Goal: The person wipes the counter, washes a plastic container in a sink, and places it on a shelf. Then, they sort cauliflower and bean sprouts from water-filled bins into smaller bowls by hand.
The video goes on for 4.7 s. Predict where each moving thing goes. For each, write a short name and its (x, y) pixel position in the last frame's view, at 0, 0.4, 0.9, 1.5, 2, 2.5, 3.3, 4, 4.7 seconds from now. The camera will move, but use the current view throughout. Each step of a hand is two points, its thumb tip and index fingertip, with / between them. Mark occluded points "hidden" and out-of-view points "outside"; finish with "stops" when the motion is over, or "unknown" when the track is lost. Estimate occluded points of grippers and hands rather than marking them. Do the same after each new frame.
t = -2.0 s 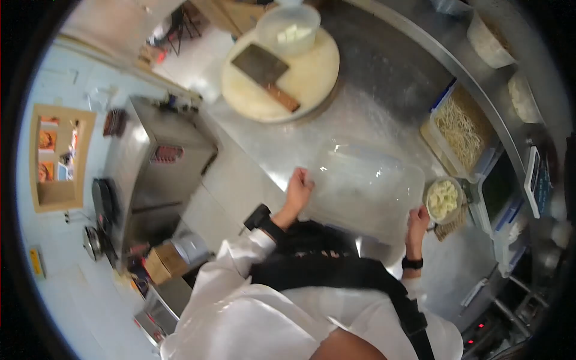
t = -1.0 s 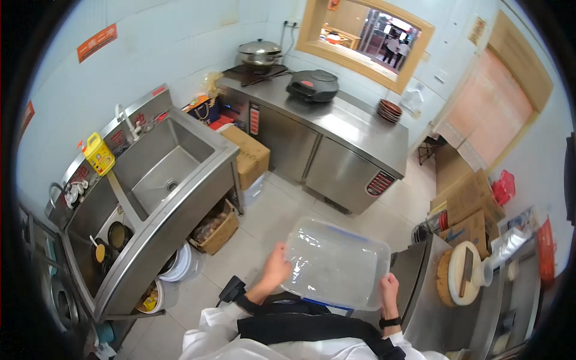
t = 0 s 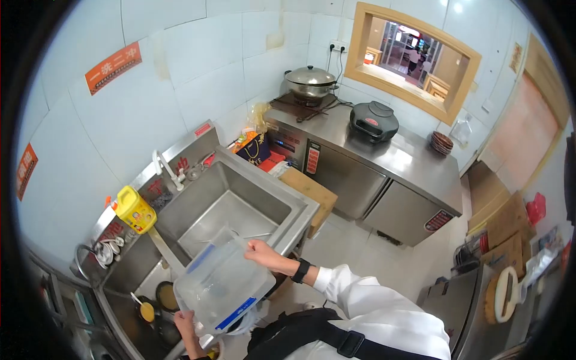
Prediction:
clear plastic container with blue clips: (223, 283) (174, 296) (159, 299) (152, 326) (119, 317) (105, 315) (122, 299) (149, 322) (130, 351)
left hand: (191, 312)/(186, 312) (170, 318)/(166, 313) (141, 321)/(141, 313) (138, 339)/(133, 336) (122, 332)/(118, 336) (116, 335)/(113, 339) (132, 328)/(127, 327) (142, 351)/(129, 341) outside
right hand: (246, 254)/(251, 254) (178, 268)/(185, 266) (180, 273)/(181, 269) (163, 319)/(153, 317) (153, 334)/(157, 337) (161, 311)/(148, 309) (208, 324)/(206, 321) (192, 305)/(186, 305) (153, 331)/(150, 331)

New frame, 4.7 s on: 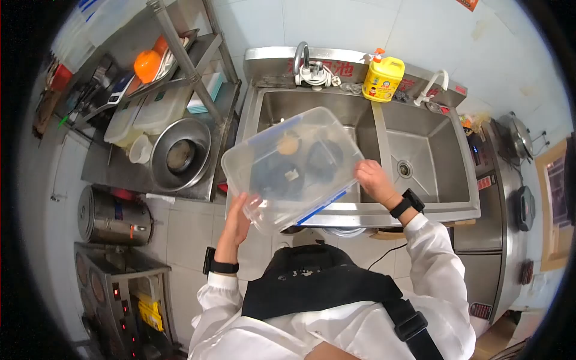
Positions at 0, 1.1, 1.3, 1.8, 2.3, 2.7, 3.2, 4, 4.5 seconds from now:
clear plastic container with blue clips: (292, 169) (301, 152) (302, 150) (288, 150) (257, 151) (281, 163) (323, 168) (323, 175) (323, 176)
steel wool scourer: (403, 96) (404, 97) (404, 98) (361, 121) (298, 158) hidden hidden (284, 173) (292, 159)
left hand: (245, 194)/(246, 188) (272, 160)/(258, 165) (277, 162)/(256, 160) (266, 168)/(246, 144) (222, 137)/(220, 125) (248, 145)/(248, 138) (267, 156)/(279, 131) (276, 178)/(272, 162) (278, 179)/(279, 160)
right hand: (359, 179)/(359, 177) (403, 97)/(411, 91) (405, 98)/(406, 96) (270, 182)/(262, 180) (306, 181)/(295, 167) (300, 222)/(299, 214) (305, 221)/(305, 217) (283, 177)/(280, 166) (286, 163)/(284, 162)

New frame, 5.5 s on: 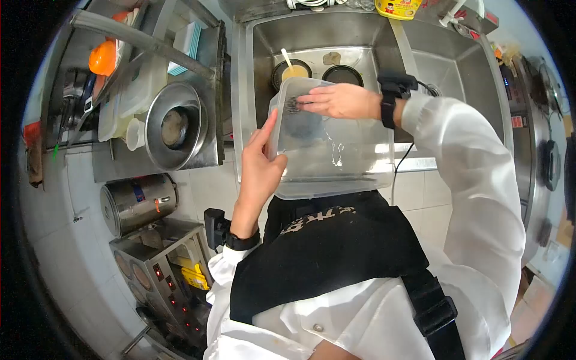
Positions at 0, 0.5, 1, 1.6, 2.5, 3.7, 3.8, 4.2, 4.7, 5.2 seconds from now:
clear plastic container with blue clips: (331, 142) (320, 140) (308, 144) (313, 133) (320, 30) (323, 35) (326, 28) (303, 34) (300, 49) (317, 41)
steel wool scourer: (295, 105) (334, 122) (313, 183) (371, 133) (300, 13) hidden hidden hidden hidden hidden
left hand: (275, 159)/(273, 114) (271, 158)/(263, 116) (267, 168)/(258, 123) (263, 157)/(251, 117) (284, 33)/(260, 30) (290, 70)/(277, 63) (298, 59)/(290, 60) (267, 33)/(265, 41) (271, 52)/(262, 49) (260, 56)/(264, 60)
right hand: (332, 111)/(318, 107) (334, 123)/(327, 121) (326, 192)/(304, 187) (374, 131)/(365, 132) outside (362, 19)/outside (357, 13)/outside (310, 60)/(295, 43) (302, 21)/(297, 17) (350, 16)/(348, 25)

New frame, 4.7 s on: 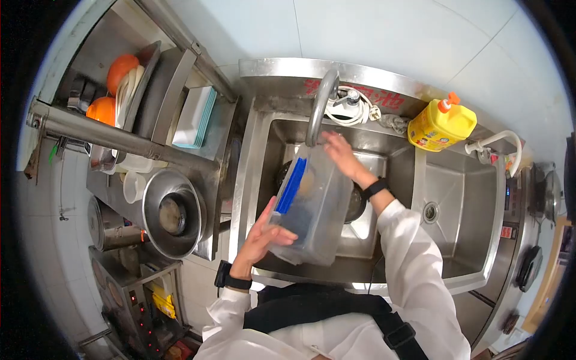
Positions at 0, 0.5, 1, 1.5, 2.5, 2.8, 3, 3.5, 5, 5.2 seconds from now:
clear plastic container with blue clips: (311, 205) (332, 188) (334, 187) (355, 197) (325, 230) (344, 215) (349, 204) (351, 201) (410, 246) hidden
steel wool scourer: hidden hidden hidden hidden hidden (418, 211) (418, 211) (446, 189) hidden hidden
left hand: (279, 227)/(272, 198) (269, 192)/(273, 184) (295, 186)/(283, 171) (303, 198)/(298, 183) (310, 242)/(276, 208) (334, 254)/(320, 219) (341, 253)/(333, 218) (341, 258)/(346, 223) (243, 294)/(248, 285) (212, 292)/(214, 282)
right hand: (324, 153)/(320, 139) (377, 164)/(371, 171) (324, 226)/(328, 215) (401, 213)/(400, 212) (355, 121)/(356, 112) (446, 174)/(446, 168) (421, 217)/(423, 207) (434, 196)/(443, 190) (463, 282)/(458, 290) unknown

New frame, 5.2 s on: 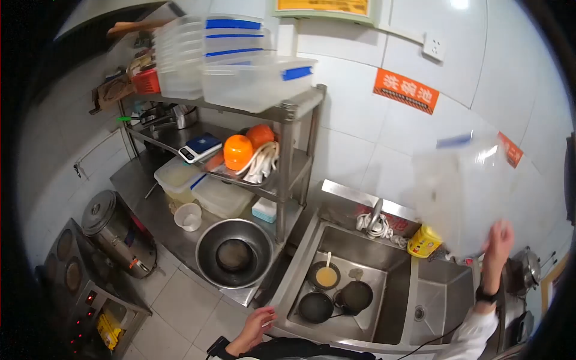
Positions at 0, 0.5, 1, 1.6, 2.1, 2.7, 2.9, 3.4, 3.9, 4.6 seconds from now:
clear plastic container with blue clips: (464, 193) (249, 21) (241, 61) (252, 68) hidden hidden hidden hidden hidden hidden
left hand: (268, 315)/(271, 310) (185, 312)/(192, 310) (171, 311)/(177, 310) (215, 296)/(223, 300) outside unknown
right hand: (493, 224)/(492, 229) (272, 13)/(284, 8) (262, 44)/(262, 32) (264, 287)/(260, 273) unknown

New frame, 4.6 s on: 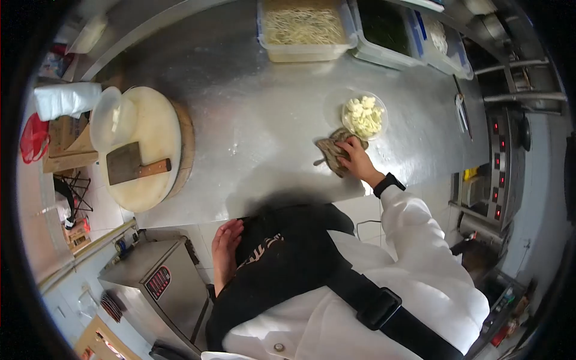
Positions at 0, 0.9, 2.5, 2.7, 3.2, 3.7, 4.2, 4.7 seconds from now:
brown cleaning cloth: (337, 150) (338, 158) (404, 132) (410, 145) (268, 169) (393, 117) (307, 151) (307, 151)
clear bowl of cauliflower: (364, 116) (330, 114) (193, 129) (196, 135) (212, 149) (208, 159) (215, 161) (258, 147)
left hand: (227, 229)/(233, 221) (280, 148)/(284, 140) (173, 156)/(182, 139) (176, 162)/(186, 144) (190, 176)/(203, 156) (187, 184)/(202, 162) (191, 184)/(206, 162) (221, 158)/(239, 145)
right hand: (342, 159)/(340, 144) (351, 127)/(351, 115) (405, 149)/(407, 140) (400, 157)/(408, 144) (259, 158)/(248, 145) (385, 125)/(396, 116) (291, 143)/(286, 137) (294, 141)/(284, 132)

